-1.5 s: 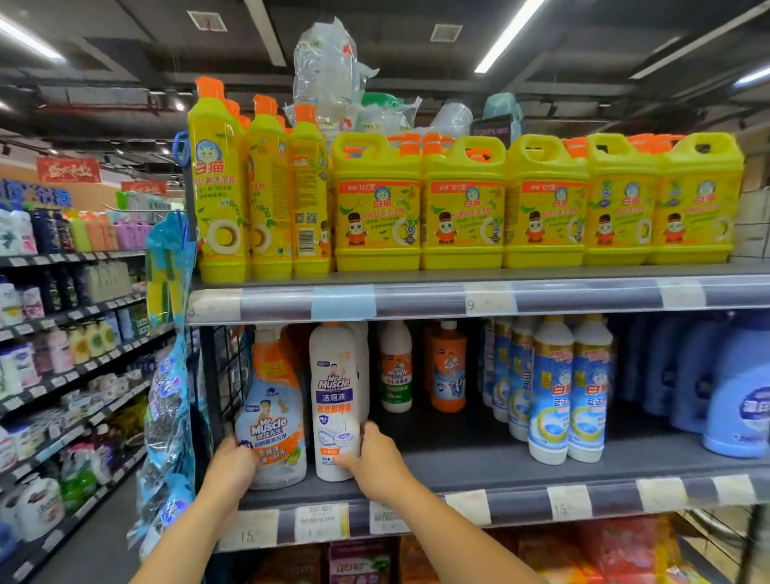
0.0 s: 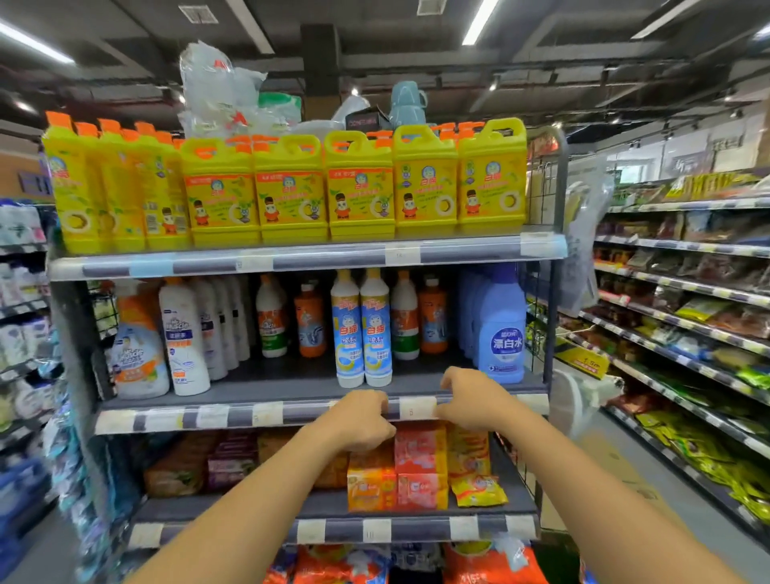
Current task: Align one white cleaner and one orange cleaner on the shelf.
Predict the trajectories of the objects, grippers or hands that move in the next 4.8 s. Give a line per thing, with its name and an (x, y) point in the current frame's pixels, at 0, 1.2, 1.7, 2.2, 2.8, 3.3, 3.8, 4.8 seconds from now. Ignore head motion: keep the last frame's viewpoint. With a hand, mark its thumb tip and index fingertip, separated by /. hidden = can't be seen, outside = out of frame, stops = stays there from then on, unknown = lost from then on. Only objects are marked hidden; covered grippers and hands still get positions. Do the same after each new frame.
white bottle with orange cap and orange-green label: (405, 318) (405, 312) (405, 311) (410, 315) (419, 323) (421, 319) (390, 357) (231, 338)
orange cleaner bottle with white cap: (433, 317) (432, 310) (434, 308) (439, 313) (449, 326) (443, 308) (425, 331) (268, 332)
left hand: (391, 424)/(386, 408) (413, 345)/(402, 342) (416, 336)/(400, 334) (421, 344)/(407, 340) (440, 358)/(410, 349) (451, 349)/(427, 337) (421, 398)/(405, 388) (260, 366)/(249, 360)
right hand: (434, 407)/(444, 386) (425, 328)/(426, 327) (420, 331)/(422, 326) (420, 337)/(433, 331) (433, 349)/(445, 338) (434, 323)/(434, 323) (406, 346)/(416, 343) (260, 355)/(283, 336)

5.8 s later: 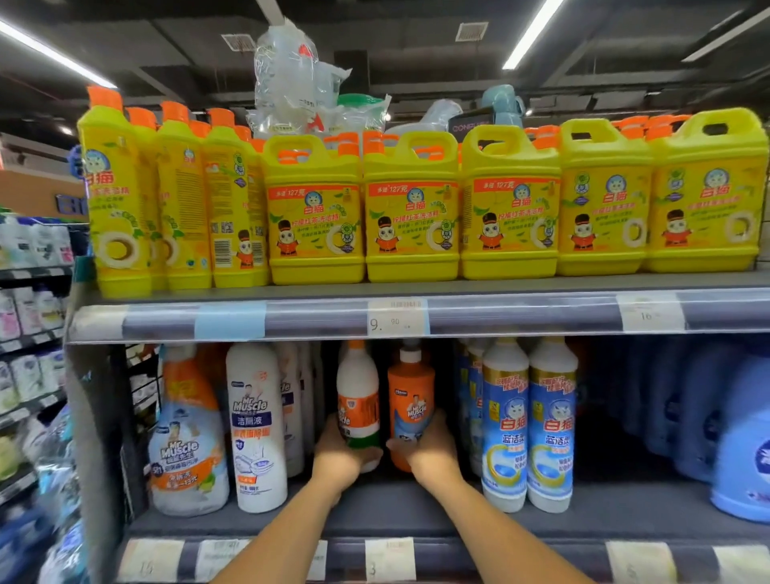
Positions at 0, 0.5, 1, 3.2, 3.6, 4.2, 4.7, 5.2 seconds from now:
white bottle with orange cap and orange-green label: outside outside outside (568, 372) (588, 389) (682, 428) outside outside
orange cleaner bottle with white cap: (576, 377) (576, 377) (576, 377) (580, 363) (606, 371) (634, 389) (667, 424) (628, 542)
left hand: (379, 458)/(364, 428) (387, 474)/(373, 459) (616, 522)/(594, 497) (544, 378)/(516, 380) (557, 397)/(529, 392) (628, 436)/(577, 413) (690, 503)/(631, 480) outside/(488, 573)
right hand: (383, 441)/(420, 415) (411, 462)/(428, 441) (636, 501)/(626, 475) (553, 358)/(558, 356) (586, 339)/(583, 356) (602, 361)/(620, 377) (647, 449)/(659, 391) (622, 544)/(605, 467)

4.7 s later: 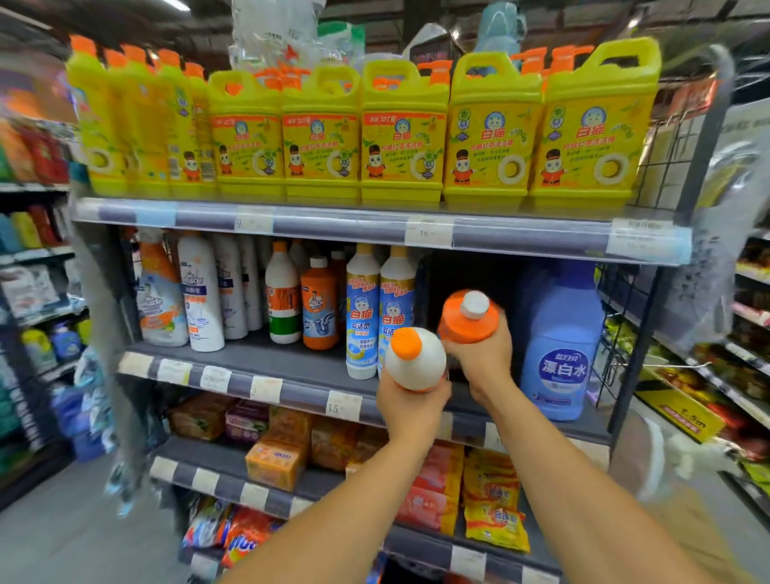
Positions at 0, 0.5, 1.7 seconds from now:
white bottle with orange cap and orange-green label: (415, 362) (265, 361) (263, 305)
orange cleaner bottle with white cap: (470, 330) (319, 368) (278, 313)
left hand: (449, 379)/(413, 358) (292, 406)/(276, 382) (273, 351)/(258, 329)
right hand: (440, 342)/(476, 305) (321, 363)/(350, 329) (277, 343)/(315, 313)

